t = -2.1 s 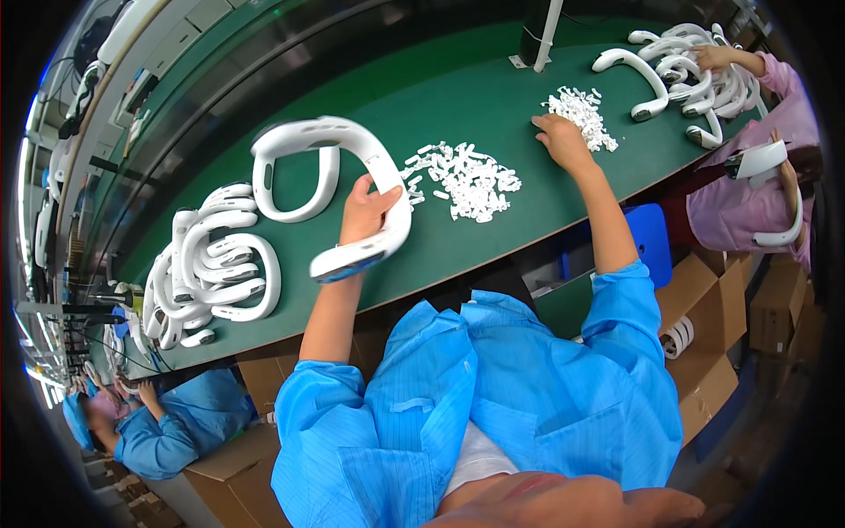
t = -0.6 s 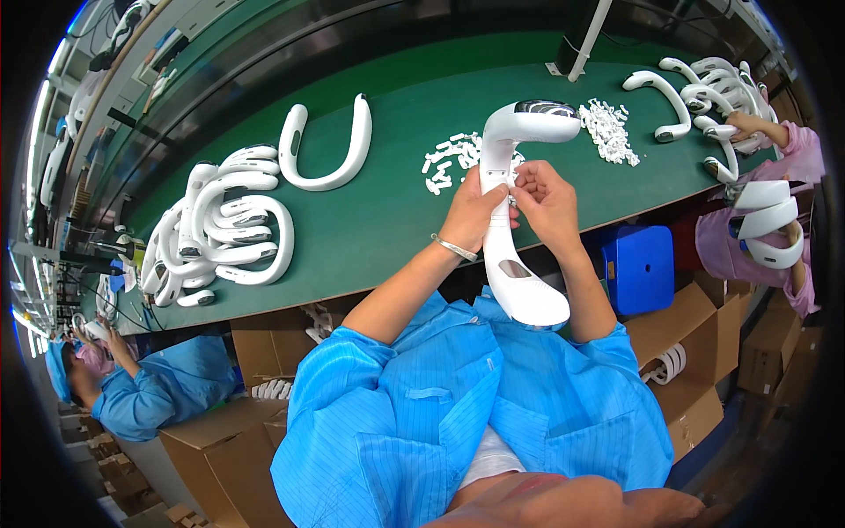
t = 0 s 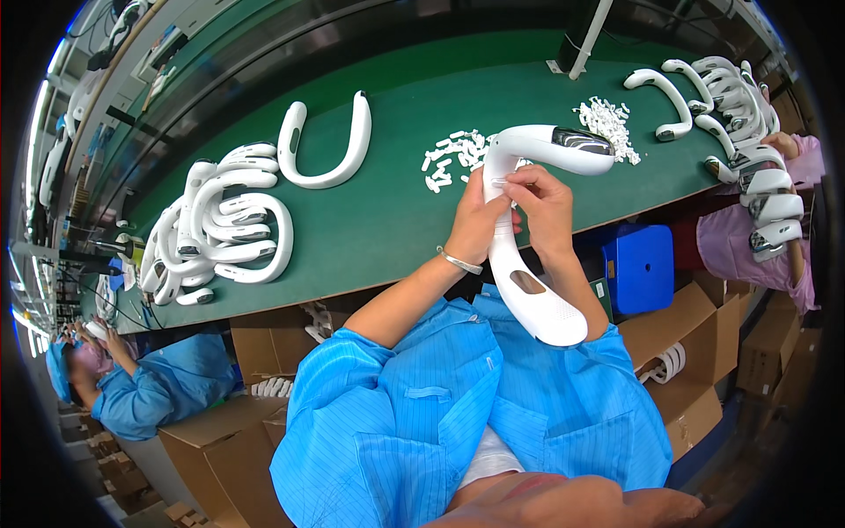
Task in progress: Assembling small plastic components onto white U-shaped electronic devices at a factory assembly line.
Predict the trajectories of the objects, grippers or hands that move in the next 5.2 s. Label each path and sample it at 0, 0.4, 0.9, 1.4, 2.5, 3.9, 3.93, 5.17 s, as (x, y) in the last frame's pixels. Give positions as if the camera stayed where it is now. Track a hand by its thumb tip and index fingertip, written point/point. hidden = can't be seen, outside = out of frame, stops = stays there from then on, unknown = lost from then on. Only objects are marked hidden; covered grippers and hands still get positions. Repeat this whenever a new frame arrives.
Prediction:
white U-shaped neck fan: (499, 211) (504, 213) (531, 175) (693, 119) (700, 115) stops
white U-shaped neck fan: (321, 181) (321, 181) (321, 181) (321, 181) (307, 107) (473, 167) (477, 172) (489, 190)
left hand: (507, 193)/(502, 171) (503, 191)/(508, 178) (522, 149)/(525, 145) (496, 100)/(486, 71) (325, 109)/(307, 83) (477, 174)/(477, 146) (480, 183)/(484, 154) (483, 178)/(491, 156)
right hand: (510, 187)/(511, 178) (529, 195)/(524, 184) (542, 191)/(525, 182) (679, 144)/(681, 134) (640, 107)/(636, 98) (513, 180)/(512, 161) (511, 185)/(509, 167) (501, 179)/(505, 167)

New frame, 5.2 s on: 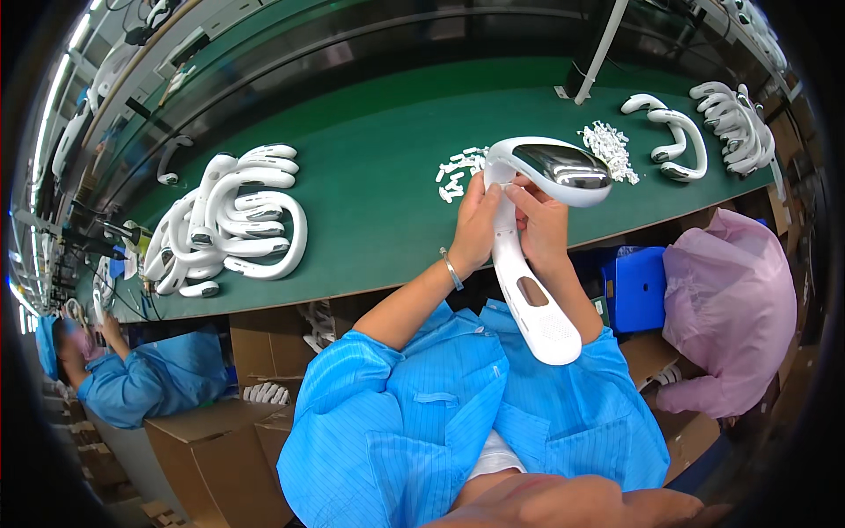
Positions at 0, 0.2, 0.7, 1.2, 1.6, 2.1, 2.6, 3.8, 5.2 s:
white U-shaped neck fan: (500, 198) (502, 201) (503, 207) (502, 216) (503, 218) (504, 217) (500, 217) (515, 222) (514, 240)
left hand: (495, 187)/(503, 169) (494, 186)/(506, 172) (486, 183)/(510, 182) (480, 182)/(516, 194) (483, 183)/(515, 197) (484, 184)/(513, 196) (487, 186)/(508, 187) (506, 208)/(522, 209) (514, 264)/(513, 242)
right hand: (512, 188)/(516, 178) (509, 190)/(513, 169) (512, 195)/(512, 185) (519, 190)/(516, 186) (522, 189)/(519, 189) (522, 192)/(522, 188) (517, 244)/(513, 236) (515, 266)/(509, 258) (526, 267)/(523, 234)

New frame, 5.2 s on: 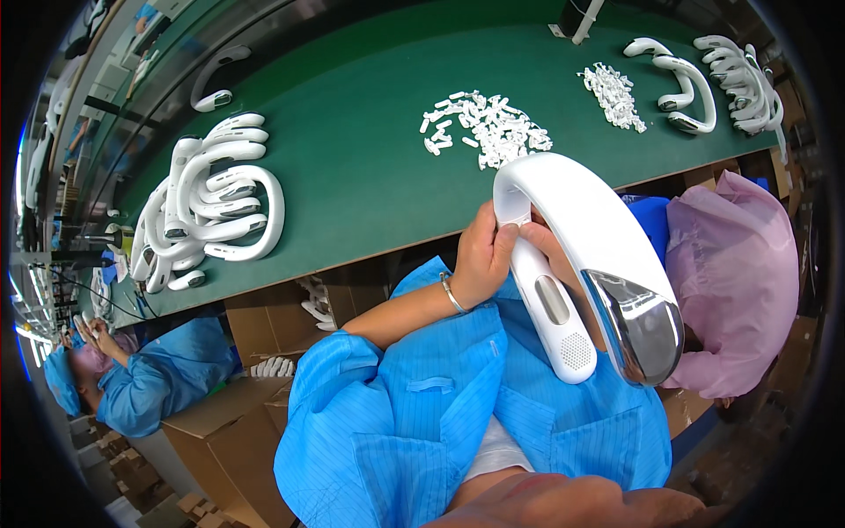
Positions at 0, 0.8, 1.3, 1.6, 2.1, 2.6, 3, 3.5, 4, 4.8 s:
white U-shaped neck fan: (511, 201) (502, 195) (442, 170) (450, 151) (445, 153) (481, 157) (487, 162) (495, 156) (501, 168) (511, 182)
small white plastic cover: hidden hidden hidden hidden hidden hidden (544, 139) (526, 135) (504, 155) hidden
left hand: (513, 228)/(510, 201) (509, 219)/(508, 194) (467, 213)/(468, 188) (468, 216)/(471, 193) (459, 220)/(460, 197) (484, 165)/(481, 143) (487, 161)/(483, 148) (499, 158)/(495, 145) (506, 165)/(507, 143) (512, 174)/(520, 166)
right hand: (526, 229)/(520, 190) (521, 215)/(514, 183) (482, 214)/(482, 187) (480, 208)/(471, 176) (469, 210)/(466, 185) (525, 177)/(522, 171) (548, 146)/(551, 139) (529, 141)/(528, 132) (517, 163)/(510, 151) (531, 195)/(538, 163)

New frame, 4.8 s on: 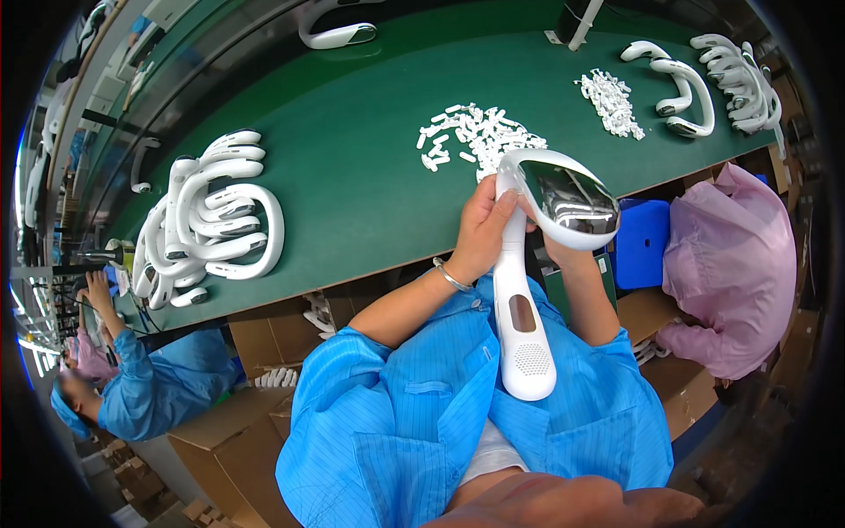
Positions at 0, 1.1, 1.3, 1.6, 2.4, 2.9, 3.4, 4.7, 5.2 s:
white U-shaped neck fan: (510, 205) (718, 116) (723, 126) (727, 126) (722, 108) hidden hidden hidden hidden
white U-shaped neck fan: (306, 22) (342, 2) (359, 2) (368, 2) (384, 99) (419, 92) (424, 96) (472, 128) (461, 129)
small white plastic cover: hidden hidden hidden hidden hidden (503, 116) (511, 122) (487, 161) (496, 161)
left hand: (511, 192)/(520, 182) (361, 19)/(335, 12) (369, 17)/(336, 15) (376, 13)/(366, 21) (397, 122)/(400, 119) (417, 108)/(442, 113) (434, 124)/(439, 124) (496, 175)/(490, 143) (491, 167)/(488, 141)
right hand: (531, 209)/(538, 177) (725, 123)/(724, 125) (734, 126)/(725, 129) (736, 131)/(734, 135) (517, 122)/(514, 112) (513, 119)/(504, 112) (520, 124)/(514, 120) (499, 160)/(483, 153) (502, 171)/(496, 151)

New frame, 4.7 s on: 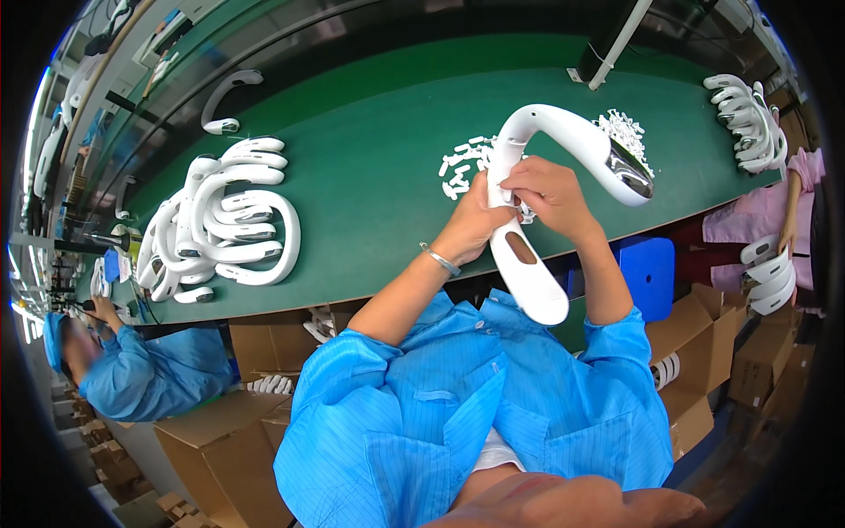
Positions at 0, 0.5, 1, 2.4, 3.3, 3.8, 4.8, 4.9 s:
white U-shaped neck fan: (502, 165) (492, 166) (504, 161) (535, 170) (565, 159) (550, 186) (558, 197) (558, 196)
small white plastic cover: hidden hidden hidden hidden (601, 165) (567, 186) hidden hidden
left hand: (513, 208)/(509, 177) (509, 200)/(507, 174) (517, 206)/(514, 177) (529, 191)/(531, 185) (567, 181)/(563, 163) (552, 176)/(552, 169) (558, 188)/(561, 178) (557, 185)/(563, 179)
right hand: (518, 194)/(503, 187) (519, 205)/(515, 185) (529, 203)/(519, 189) (565, 191)/(566, 177) (607, 168)/(602, 154) (577, 194)/(570, 181) (567, 196)/(571, 179) (567, 196)/(573, 177)

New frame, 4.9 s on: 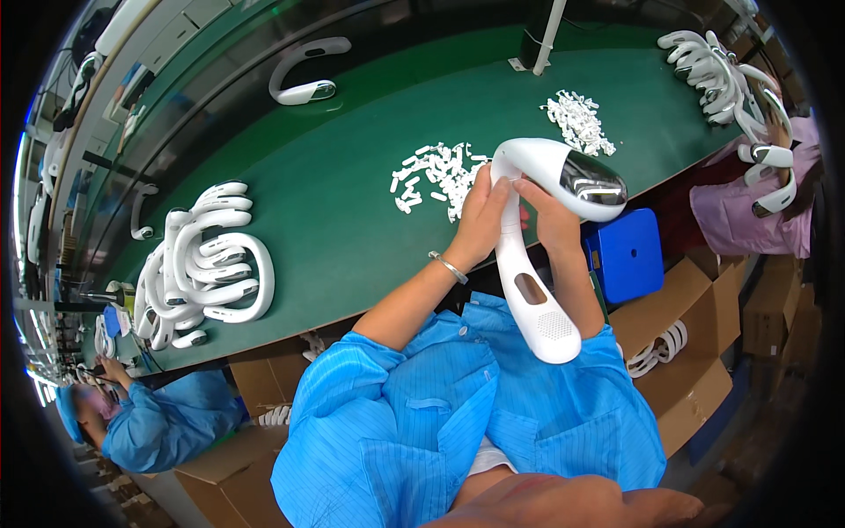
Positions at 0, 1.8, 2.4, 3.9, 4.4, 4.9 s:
white U-shaped neck fan: (507, 191) (673, 88) stops
white U-shaped neck fan: (276, 78) (363, 49) (431, 125) (459, 189) (468, 201) (502, 172)
small white plastic cover: hidden hidden (597, 106) (492, 168) hidden hidden
left hand: (505, 180)/(513, 173) (354, 61)/(349, 60) (426, 130)/(431, 124) (479, 179)/(473, 155) (479, 188)/(481, 167) (485, 175)/(486, 162)
right hand: (521, 189)/(524, 168) (598, 109)/(592, 101) (601, 109)/(598, 99) (506, 169)/(504, 161) (495, 182)/(501, 161) (495, 164)/(489, 150)

